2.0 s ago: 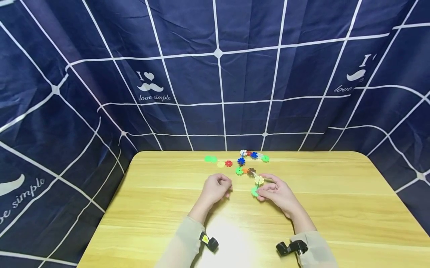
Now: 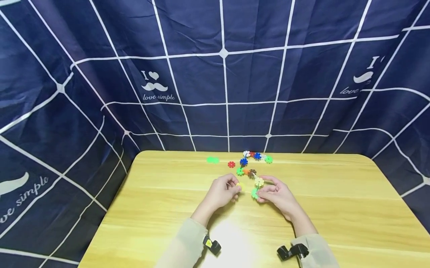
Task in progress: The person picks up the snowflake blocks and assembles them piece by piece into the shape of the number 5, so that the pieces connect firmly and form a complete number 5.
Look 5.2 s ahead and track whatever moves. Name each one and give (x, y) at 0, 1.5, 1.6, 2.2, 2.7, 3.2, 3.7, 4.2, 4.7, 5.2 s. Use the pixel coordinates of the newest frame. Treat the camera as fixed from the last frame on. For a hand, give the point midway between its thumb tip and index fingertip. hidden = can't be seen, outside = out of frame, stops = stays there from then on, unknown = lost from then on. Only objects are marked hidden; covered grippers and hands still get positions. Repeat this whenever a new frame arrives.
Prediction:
yellow snowflake block: (241, 186) (249, 193) stops
left hand: (247, 190) (255, 200) (255, 200) (255, 200) (256, 199) (256, 199) (256, 200) (249, 190) (234, 164) (238, 164)

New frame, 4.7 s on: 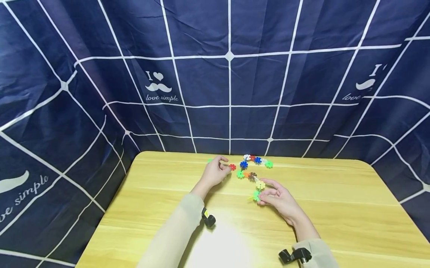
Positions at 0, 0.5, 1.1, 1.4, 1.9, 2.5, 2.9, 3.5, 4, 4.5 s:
red snowflake block: (232, 167) (232, 168) (229, 172) (228, 174) (228, 180) (241, 197) (244, 201) stops
left hand: (236, 166) (239, 167) (238, 174) (236, 177) (239, 185) (248, 199) (249, 202) stops

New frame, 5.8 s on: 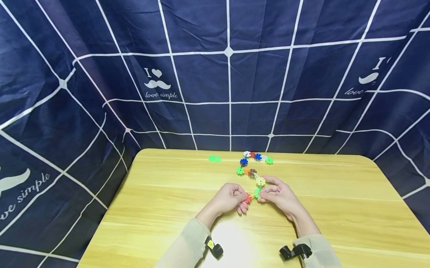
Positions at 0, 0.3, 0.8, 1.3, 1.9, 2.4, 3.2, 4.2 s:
yellow snowflake block: (253, 196) (254, 196) (258, 196) (261, 195) (260, 195) (262, 192) (259, 195) hidden
red snowflake block: (248, 199) (251, 200) (254, 200) (256, 199) (254, 199) (257, 195) (254, 198) (257, 196)
green snowflake block: (212, 158) (212, 158) (212, 158) (212, 158) (212, 160) (218, 170) (246, 196) (249, 194)
left hand: (255, 199) (258, 202) (245, 189) (218, 163) (218, 161) (222, 174) (251, 198) (254, 199)

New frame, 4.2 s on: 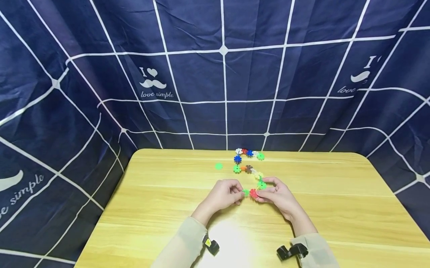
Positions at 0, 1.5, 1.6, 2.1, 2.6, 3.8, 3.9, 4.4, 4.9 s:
light green snowflake block: (219, 166) (219, 166) (219, 166) (219, 166) (223, 166) (228, 173) (231, 176) (242, 191) (241, 191)
left hand: (250, 197) (253, 197) (252, 195) (228, 174) (223, 164) (228, 175) (230, 178) (240, 189) (241, 191)

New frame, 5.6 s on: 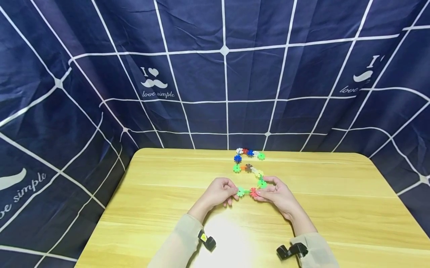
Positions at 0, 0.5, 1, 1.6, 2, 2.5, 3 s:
multicolored snowflake block chain: (248, 168) (248, 168) (248, 168) (249, 168) (249, 168) (248, 169) (241, 176)
red snowflake block: (254, 192) (253, 193) (254, 192) (254, 192) (254, 193) (253, 193) (244, 202)
green snowflake block: (247, 192) (247, 193) (247, 192) (247, 191) (248, 192) (246, 192) (237, 201)
light green snowflake block: (241, 192) (241, 193) (242, 191) (243, 191) (242, 192) (240, 192) (230, 200)
left hand: (244, 192) (245, 193) (246, 191) (247, 191) (241, 181) (242, 169) (235, 176)
right hand: (268, 187) (267, 187) (267, 186) (268, 186) (268, 186) (266, 186) (258, 196)

